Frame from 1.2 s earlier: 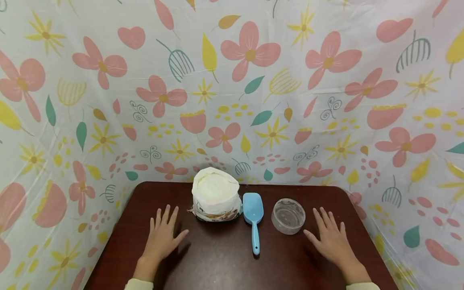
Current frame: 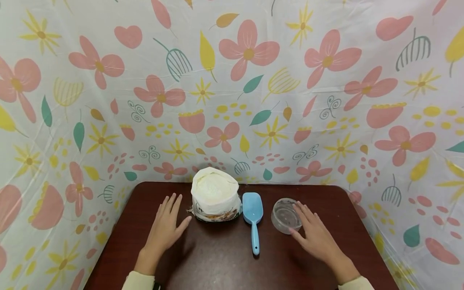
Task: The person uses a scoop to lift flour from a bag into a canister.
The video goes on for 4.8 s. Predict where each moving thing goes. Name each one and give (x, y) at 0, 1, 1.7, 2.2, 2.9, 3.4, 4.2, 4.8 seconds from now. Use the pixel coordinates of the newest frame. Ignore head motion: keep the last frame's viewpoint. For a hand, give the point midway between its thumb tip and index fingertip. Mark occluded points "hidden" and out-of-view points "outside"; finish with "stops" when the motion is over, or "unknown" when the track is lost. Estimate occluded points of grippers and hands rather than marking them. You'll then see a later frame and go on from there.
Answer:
left hand: (193, 206) (195, 187) (198, 183) (200, 184) stops
right hand: (298, 218) (276, 222) (269, 227) (265, 229) (261, 232) (261, 231) (270, 230) (271, 236)

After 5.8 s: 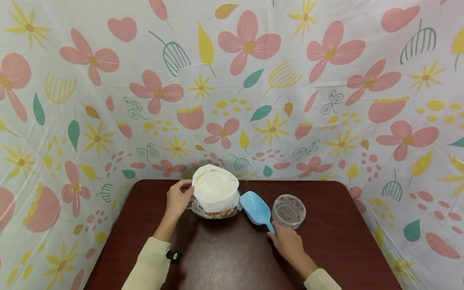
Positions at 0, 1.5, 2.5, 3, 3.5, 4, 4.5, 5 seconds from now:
light blue plastic scoop: (259, 213) (269, 197) (270, 176) (263, 171) (258, 168) (248, 165) (243, 170) (240, 171)
right hand: (278, 232) (295, 204) (299, 181) (292, 172) (285, 166) (274, 161) (267, 161) (262, 162)

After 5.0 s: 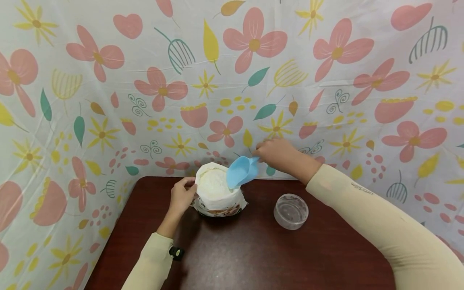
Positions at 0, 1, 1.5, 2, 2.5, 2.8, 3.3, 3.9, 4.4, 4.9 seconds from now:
light blue plastic scoop: (244, 170) (239, 175) (235, 178) (233, 179) (234, 177) (234, 176) (235, 175) (237, 175) (240, 173) (247, 175)
right hand: (266, 161) (258, 165) (254, 165) (252, 170) (253, 170) (256, 169) (260, 170) (263, 173) (266, 174) (274, 177)

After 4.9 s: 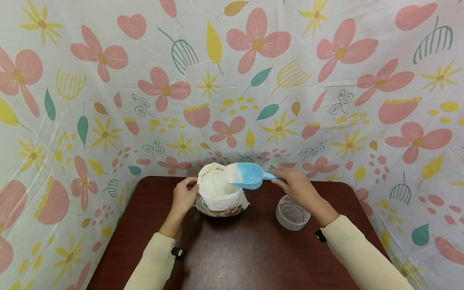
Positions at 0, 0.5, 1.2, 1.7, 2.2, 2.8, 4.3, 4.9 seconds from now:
light blue plastic scoop: (249, 176) (262, 178) (286, 184) (301, 193) (309, 200) (313, 205) (308, 204) (307, 205)
right hand: (276, 177) (290, 181) (315, 192) (330, 199) (339, 205) (342, 208) (332, 203) (328, 200)

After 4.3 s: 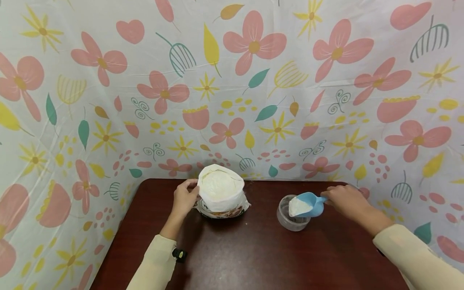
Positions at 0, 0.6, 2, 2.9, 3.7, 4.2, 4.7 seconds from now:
right hand: (332, 203) (329, 200) (326, 194) (325, 193) (334, 195) (334, 202) (335, 209)

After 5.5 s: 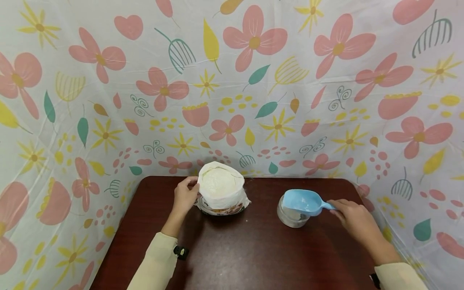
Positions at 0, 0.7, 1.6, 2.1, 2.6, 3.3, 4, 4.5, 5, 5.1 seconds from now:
light blue plastic scoop: (307, 203) (298, 192) (281, 180) (274, 172) (264, 170) (253, 169) (247, 171) (241, 173) (236, 176) (235, 176)
right hand: (336, 207) (327, 199) (309, 185) (303, 175) (292, 169) (280, 163) (269, 162) (260, 162) (255, 166) (254, 166)

